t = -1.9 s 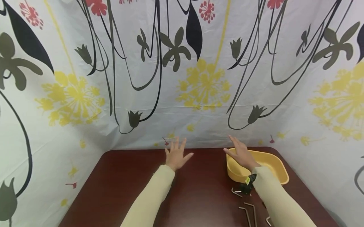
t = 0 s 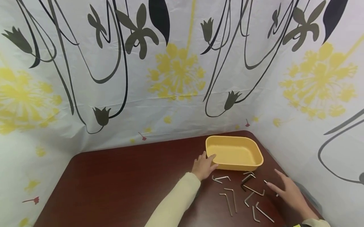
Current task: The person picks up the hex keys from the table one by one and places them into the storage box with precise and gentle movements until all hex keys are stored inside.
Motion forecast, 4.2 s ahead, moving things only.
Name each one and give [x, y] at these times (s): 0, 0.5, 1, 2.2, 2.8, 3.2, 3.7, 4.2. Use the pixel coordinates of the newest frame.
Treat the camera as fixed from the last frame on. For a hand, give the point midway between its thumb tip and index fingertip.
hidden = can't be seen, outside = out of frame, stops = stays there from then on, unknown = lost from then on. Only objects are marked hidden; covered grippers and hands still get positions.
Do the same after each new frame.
short silver hex key: [263, 212] [263, 212] [263, 212] [262, 208] [261, 202] [258, 193] [250, 180] [243, 171]
right hand: [275, 176] [267, 196] [267, 208] [268, 212] [268, 207] [265, 198] [257, 186] [251, 175]

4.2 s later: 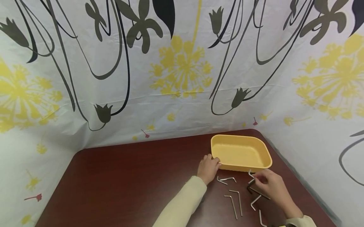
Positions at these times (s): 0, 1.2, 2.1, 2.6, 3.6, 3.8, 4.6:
short silver hex key: [252, 176] [241, 153] [237, 144] [237, 142] hidden hidden hidden
right hand: [259, 179] [246, 156] [243, 145] [241, 143] [244, 146] stops

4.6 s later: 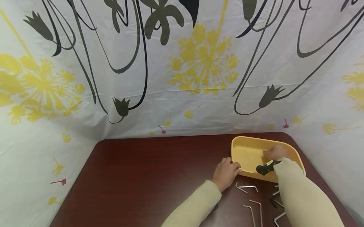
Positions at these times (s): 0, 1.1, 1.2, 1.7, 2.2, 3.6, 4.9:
left hand: [245, 170] [245, 170] [245, 169] [245, 169] [245, 169] [244, 171] [249, 200]
right hand: [269, 154] [267, 156] [268, 156] [274, 155] [277, 153] [285, 177] [288, 182]

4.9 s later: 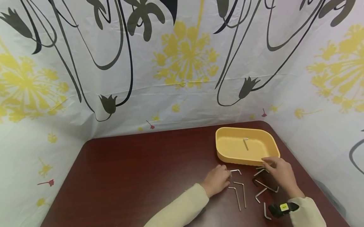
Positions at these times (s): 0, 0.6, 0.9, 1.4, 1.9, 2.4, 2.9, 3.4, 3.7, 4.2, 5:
long thin hex key: [237, 198] [238, 199] [239, 197] [239, 193] [239, 184] [237, 173] [233, 166] [233, 158] [234, 155] [237, 151] [241, 145]
left hand: [233, 181] [237, 190] [237, 188] [236, 184] [234, 177] [231, 166] [228, 159] [228, 152] [230, 149] [233, 145] [237, 139]

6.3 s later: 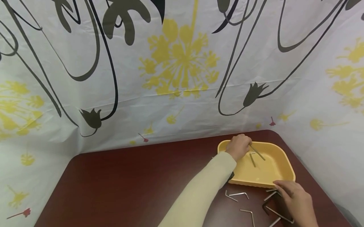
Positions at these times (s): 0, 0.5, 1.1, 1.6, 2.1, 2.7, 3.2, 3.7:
long thin hex key: [257, 153] [256, 152] [255, 157] [253, 158] [251, 158] [254, 163] stops
left hand: [254, 146] [255, 145] [253, 150] [250, 150] [252, 146] [255, 155] [254, 155] [255, 150]

